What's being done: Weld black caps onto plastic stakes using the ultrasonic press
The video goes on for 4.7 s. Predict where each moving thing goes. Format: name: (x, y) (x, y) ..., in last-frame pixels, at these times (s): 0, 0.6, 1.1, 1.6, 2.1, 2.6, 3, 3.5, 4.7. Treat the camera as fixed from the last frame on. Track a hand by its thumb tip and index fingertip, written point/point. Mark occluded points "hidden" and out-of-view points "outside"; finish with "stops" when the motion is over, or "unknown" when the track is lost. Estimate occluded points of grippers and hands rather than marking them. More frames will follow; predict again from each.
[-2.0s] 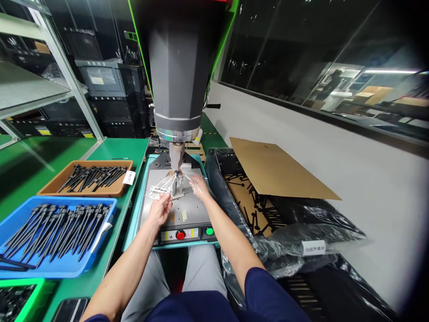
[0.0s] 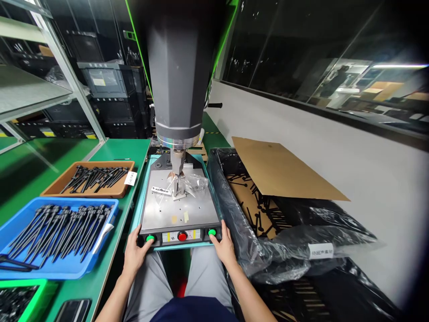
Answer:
clear plastic film: (184, 183) (184, 183) (181, 183) (179, 183) (176, 179) (184, 183) (186, 186) stops
black plastic stake: (178, 184) (178, 184) (178, 184) (179, 183) (177, 186) (189, 216) (186, 218) (172, 233) (65, 241)
left hand: (150, 238)/(141, 225) (178, 211)/(172, 203) (168, 192)/(165, 190) (170, 190)/(165, 185) (166, 184)/(160, 181) (168, 186)/(164, 184) (177, 226)/(175, 217) (175, 240)/(172, 229) (78, 236)/(73, 239)
right hand: (213, 234)/(222, 220) (214, 232)/(220, 221) (173, 210)/(173, 205) (181, 178)/(184, 173) (176, 172)/(178, 171) (185, 196)/(183, 200) (182, 225)/(187, 214) (165, 242)/(173, 227) (182, 260)/(183, 245)

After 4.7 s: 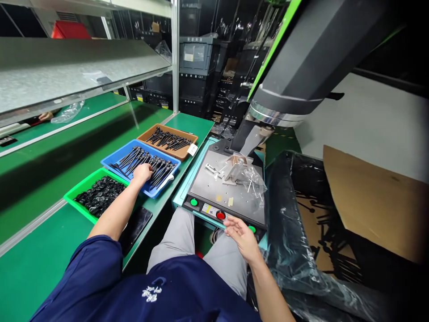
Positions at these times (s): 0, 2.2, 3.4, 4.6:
black plastic stake: hidden hidden (227, 221) (235, 195)
small black cap: hidden (205, 201) (223, 207) (239, 180)
left hand: (154, 171)/(152, 171) (202, 205)/(202, 196) (217, 209)/(221, 203) (236, 179)/(232, 176)

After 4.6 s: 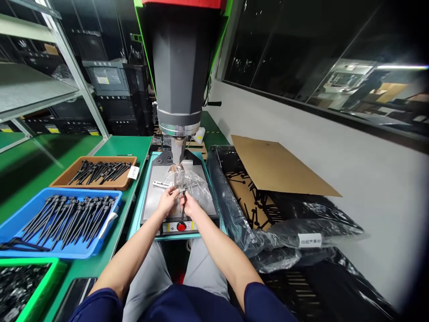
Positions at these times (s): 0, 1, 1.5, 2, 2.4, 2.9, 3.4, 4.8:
black plastic stake: (183, 206) (192, 189) (184, 175) (180, 174) stops
small black cap: (182, 191) (197, 178) (182, 170) (179, 167) (179, 167) (178, 168) (178, 168) hidden
left hand: (179, 190)/(177, 188) (171, 180)/(168, 179) (172, 181)/(169, 180) (171, 180)/(169, 179) (171, 181)/(168, 179) (169, 180)/(165, 179) (171, 180)/(168, 179) (152, 227)/(146, 214)
right hand: (184, 190)/(183, 194) (195, 177)/(193, 177) (181, 174)/(182, 170) (177, 168)/(178, 164) (178, 168)/(179, 165) (184, 186)/(185, 178) (187, 192)/(185, 189) (212, 223)/(219, 214)

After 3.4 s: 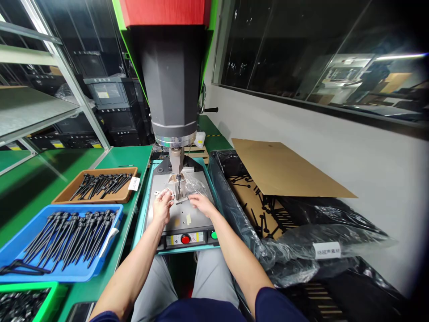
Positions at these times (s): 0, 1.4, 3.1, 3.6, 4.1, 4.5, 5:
black plastic stake: (179, 188) (179, 188) (179, 188) (176, 191) (185, 225) (175, 225) (160, 234)
small black cap: (178, 178) hidden hidden (182, 179) (181, 197) (180, 219) (169, 220)
left hand: (171, 191)/(169, 190) (154, 242)/(147, 227) (166, 186)/(168, 185) (168, 181)/(164, 180) (169, 185)/(164, 184) (173, 218)/(170, 210) (170, 241)/(172, 241)
right hand: (189, 202)/(187, 199) (218, 234)/(224, 224) (187, 181)/(185, 181) (177, 177)/(177, 175) (172, 207)/(178, 209) (172, 227)/(180, 217) (164, 227)/(168, 215)

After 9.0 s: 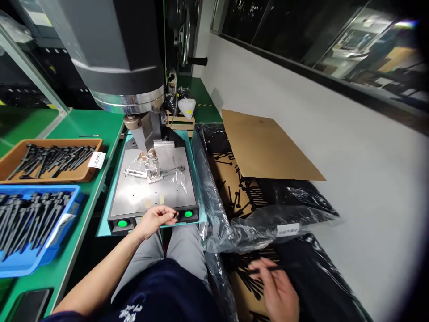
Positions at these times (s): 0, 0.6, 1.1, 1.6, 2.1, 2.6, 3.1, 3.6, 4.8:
clear plastic film: (160, 168) (160, 168) (160, 168) (160, 168) (160, 168) (138, 165) (132, 163) (131, 166) (138, 171)
black plastic stake: (267, 269) (137, 237) (122, 228) (135, 226) (151, 192) (157, 177) (148, 164) (147, 169) (148, 167)
small black cap: (176, 214) (122, 226) (109, 217) (129, 212) (148, 183) (157, 165) (148, 154) stops
left hand: (174, 214)/(174, 213) (122, 228)/(124, 220) (109, 220)/(111, 215) (127, 217)/(128, 210) (137, 180)/(140, 180) (126, 167)/(123, 164) (122, 163)/(118, 158) (121, 162)/(117, 156) (107, 192)/(86, 183)
right hand: (258, 263)/(253, 256) (146, 242)/(141, 236) (130, 234)/(126, 232) (135, 231)/(133, 230) (151, 185)/(151, 184) (159, 166)/(158, 161) (146, 154)/(148, 150) (146, 152)/(146, 152) (171, 178)/(168, 174)

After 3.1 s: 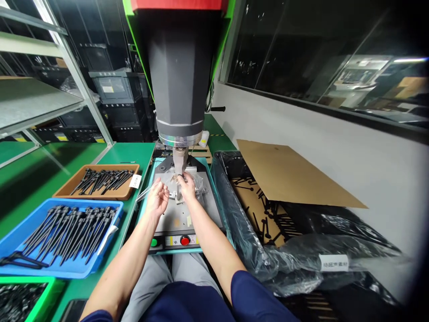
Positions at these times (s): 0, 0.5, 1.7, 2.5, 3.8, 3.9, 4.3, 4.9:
clear plastic film: (168, 183) (166, 186) (172, 191) (178, 193) (184, 189) stops
left hand: (163, 183)/(160, 179) (162, 182)/(158, 178) (149, 207)/(131, 199) (159, 219)/(157, 215) (189, 193)/(187, 179) (189, 193)/(187, 178) (190, 193)/(187, 176) (187, 195)/(186, 178)
right hand: (180, 176)/(181, 173) (179, 175)/(178, 175) (201, 198)/(197, 194) (201, 202)/(198, 199) (204, 207)/(198, 207) (206, 208)/(201, 208) (206, 210)/(207, 209) (209, 220)/(210, 220)

